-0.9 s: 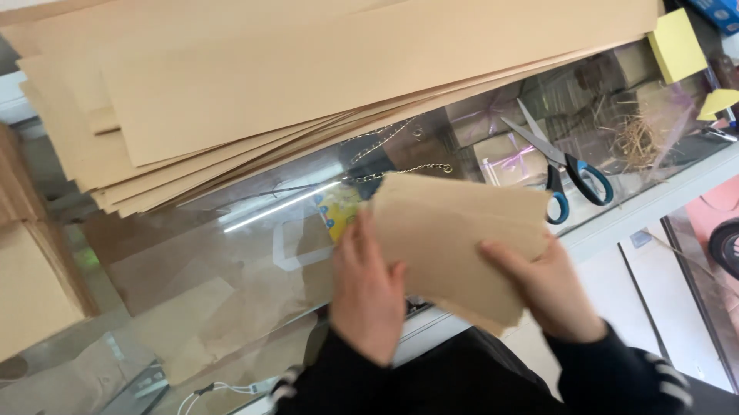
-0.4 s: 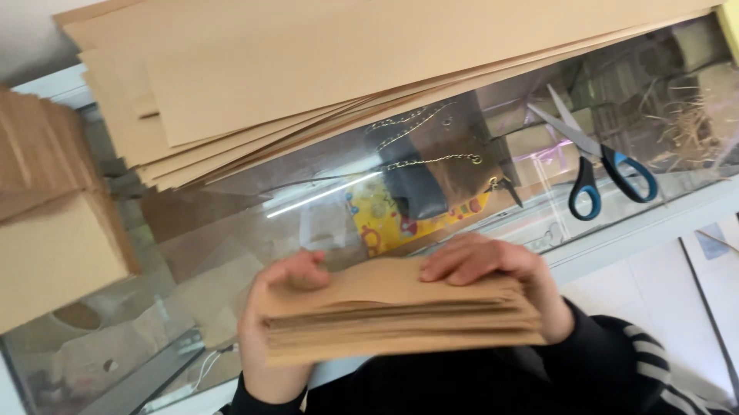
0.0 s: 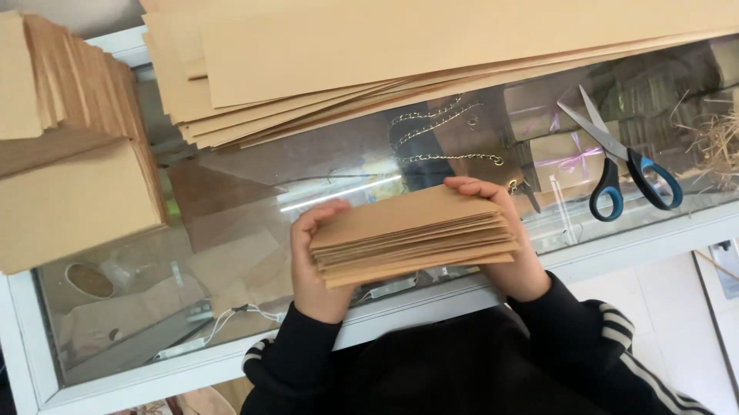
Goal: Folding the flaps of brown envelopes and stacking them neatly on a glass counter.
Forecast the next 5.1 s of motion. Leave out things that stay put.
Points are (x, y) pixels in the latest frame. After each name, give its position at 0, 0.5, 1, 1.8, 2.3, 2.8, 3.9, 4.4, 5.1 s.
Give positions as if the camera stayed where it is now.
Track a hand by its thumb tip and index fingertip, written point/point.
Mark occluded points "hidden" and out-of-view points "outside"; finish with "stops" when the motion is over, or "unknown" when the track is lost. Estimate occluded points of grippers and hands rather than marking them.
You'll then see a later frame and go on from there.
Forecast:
bundle of brown envelopes: (412, 236) (408, 228) (401, 225) (395, 236) (413, 233) (418, 231) (420, 227) (435, 232) (419, 221)
left hand: (382, 249)/(330, 221) (383, 255)/(323, 198) (362, 247)/(330, 222) (375, 263)/(330, 224) (382, 248)/(341, 245) (386, 243)/(351, 236) (397, 246)/(358, 234) (394, 239)/(354, 236) (388, 233)/(345, 232)
right hand: (439, 239)/(466, 198) (430, 239)/(463, 182) unknown

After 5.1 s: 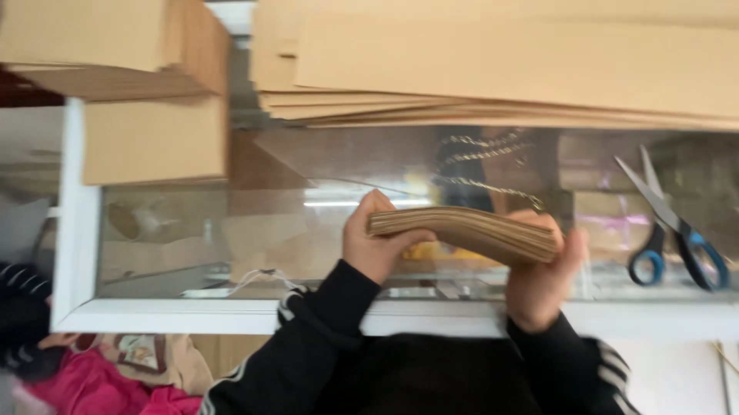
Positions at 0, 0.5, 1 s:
bundle of brown envelopes: (464, 229) (473, 247) (463, 234)
left hand: (433, 232)/(392, 221) (439, 260)/(399, 257) (436, 256)/(395, 250)
right hand: (581, 234)/(519, 228) (521, 241)/(523, 233) (506, 252)/(509, 220)

